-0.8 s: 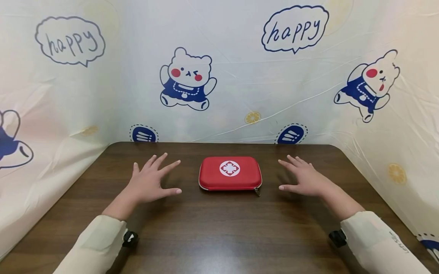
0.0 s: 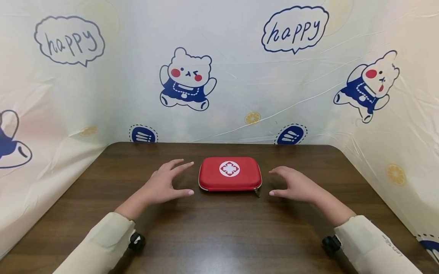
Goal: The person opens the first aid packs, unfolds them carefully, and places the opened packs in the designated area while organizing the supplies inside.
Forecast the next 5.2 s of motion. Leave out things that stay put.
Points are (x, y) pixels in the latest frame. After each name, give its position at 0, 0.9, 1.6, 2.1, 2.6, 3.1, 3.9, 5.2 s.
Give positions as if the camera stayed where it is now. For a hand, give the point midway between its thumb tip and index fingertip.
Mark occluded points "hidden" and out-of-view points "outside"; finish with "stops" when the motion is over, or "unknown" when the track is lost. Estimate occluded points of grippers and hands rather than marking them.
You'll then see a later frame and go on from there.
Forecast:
left hand: (186, 177) (199, 174) (205, 175) (205, 174) (205, 175) (205, 175) (207, 174) (210, 168)
right hand: (264, 183) (256, 193) (252, 197) (252, 196) (255, 196) (258, 195) (262, 188) (265, 174)

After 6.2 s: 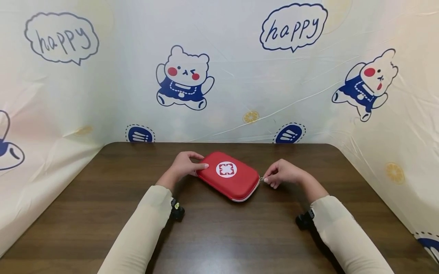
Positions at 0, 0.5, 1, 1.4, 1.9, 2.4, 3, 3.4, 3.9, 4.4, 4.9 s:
red zippered first aid case: (228, 176) (224, 175) (224, 169) (224, 169) (225, 169) (226, 171) (227, 176) (228, 178) (229, 183) stops
left hand: (199, 162) (196, 159) (204, 163) (207, 165) (207, 166) (208, 167) (209, 171) (210, 173) (210, 176) stops
right hand: (259, 181) (244, 192) (238, 192) (238, 193) (245, 187) (246, 182) (249, 179) (251, 178) (255, 173) stops

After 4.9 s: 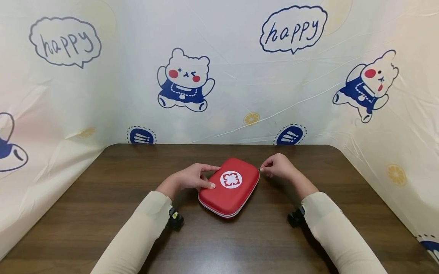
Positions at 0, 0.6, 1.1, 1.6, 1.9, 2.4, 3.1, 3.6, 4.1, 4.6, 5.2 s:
left hand: (211, 178) (199, 174) (193, 174) (195, 173) (197, 175) stops
right hand: (256, 171) (260, 181) (260, 188) (259, 192) (259, 193) (259, 189) (258, 177) (254, 170) (245, 167) (248, 167) (252, 168)

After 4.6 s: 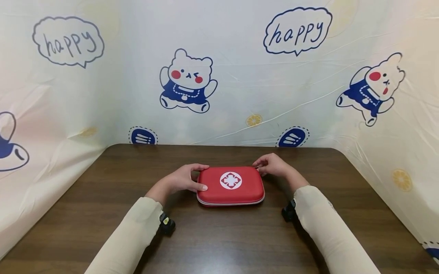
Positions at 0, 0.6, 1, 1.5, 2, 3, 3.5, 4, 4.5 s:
left hand: (201, 178) (199, 178) (197, 178) (196, 181) (196, 184) (195, 184) (195, 181) (195, 174) (195, 162)
right hand: (250, 169) (254, 170) (258, 173) (260, 180) (254, 184) (255, 184) (256, 181) (256, 175) (255, 164)

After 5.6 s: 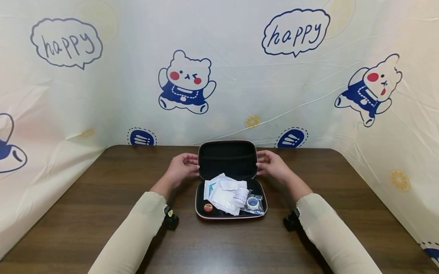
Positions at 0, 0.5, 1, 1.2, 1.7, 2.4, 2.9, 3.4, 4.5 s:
wrapped white bandage roll: (241, 197) (241, 197) (241, 197) (241, 197) (241, 197) (241, 197) (241, 197) (239, 197) (245, 179)
left hand: (192, 162) (196, 168) (197, 170) (196, 170) (195, 172) (193, 178) (193, 181) stops
right hand: (251, 159) (249, 166) (248, 170) (248, 171) (251, 171) (246, 182) (237, 190) (234, 194) (242, 175)

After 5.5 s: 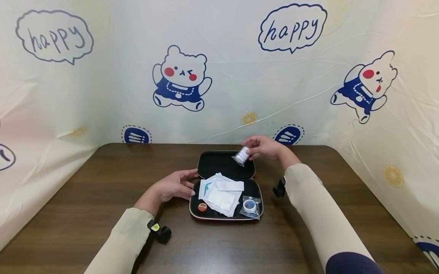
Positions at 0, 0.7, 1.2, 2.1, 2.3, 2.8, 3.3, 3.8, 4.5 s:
wrapped white bandage roll: (242, 156) (242, 150) (242, 153) (241, 159) (240, 163) (239, 164) (240, 158) (238, 168) (239, 168)
right hand: (238, 149) (238, 144) (236, 148) (234, 156) (233, 159) (233, 157) (237, 152) (233, 160) (239, 153)

